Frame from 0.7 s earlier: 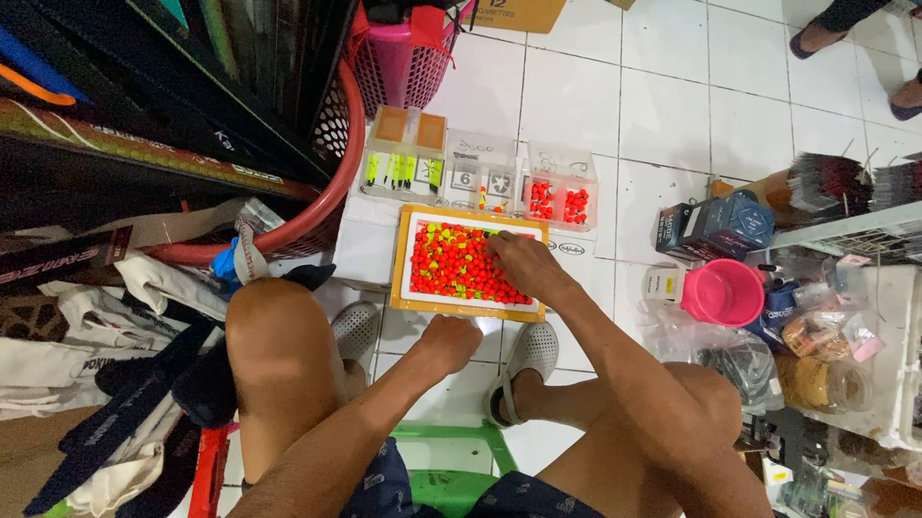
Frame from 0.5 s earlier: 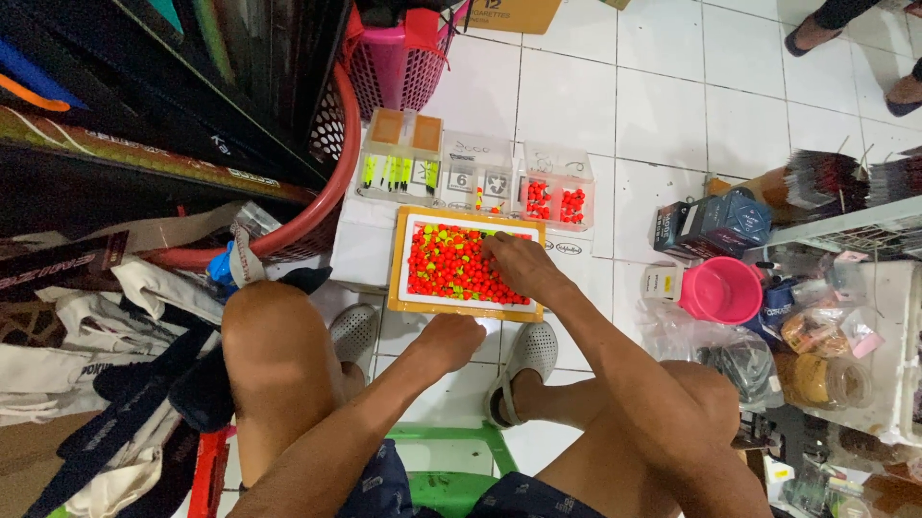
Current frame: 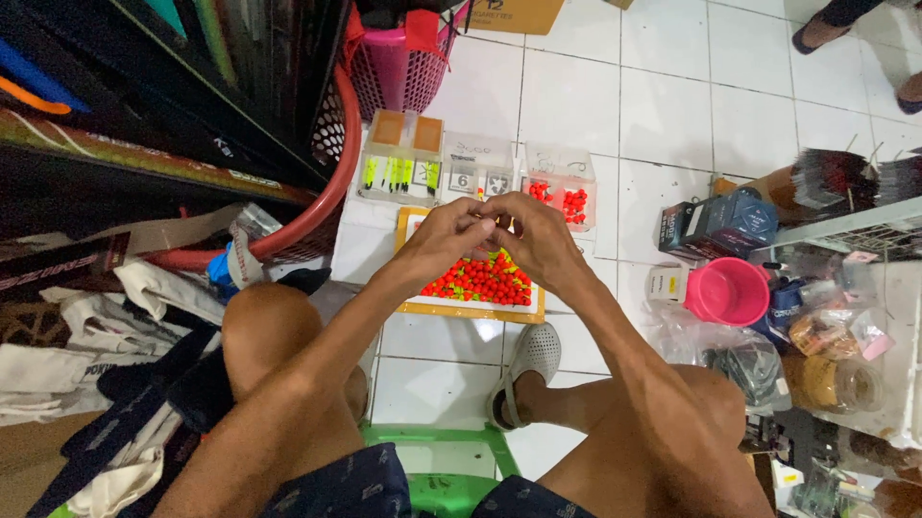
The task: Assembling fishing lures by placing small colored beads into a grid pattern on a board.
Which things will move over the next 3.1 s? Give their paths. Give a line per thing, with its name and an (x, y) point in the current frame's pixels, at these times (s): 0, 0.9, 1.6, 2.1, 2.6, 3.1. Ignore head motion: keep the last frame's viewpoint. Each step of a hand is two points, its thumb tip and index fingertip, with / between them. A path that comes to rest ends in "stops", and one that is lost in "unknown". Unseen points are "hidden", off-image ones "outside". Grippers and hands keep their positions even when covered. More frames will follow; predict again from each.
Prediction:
small orange bead: hidden (468, 193) (478, 209) (478, 210) (476, 209) (470, 210)
left hand: (490, 218)/(493, 210) (463, 196)/(471, 187) (470, 207)/(482, 213) (474, 210)/(480, 214) (467, 210)/(478, 210) (461, 209)/(478, 214)
right hand: (487, 231)/(485, 212) (504, 274)/(497, 259) (508, 268)/(496, 258) (500, 271)/(495, 261) (503, 263)/(493, 251) (496, 262)/(490, 257)

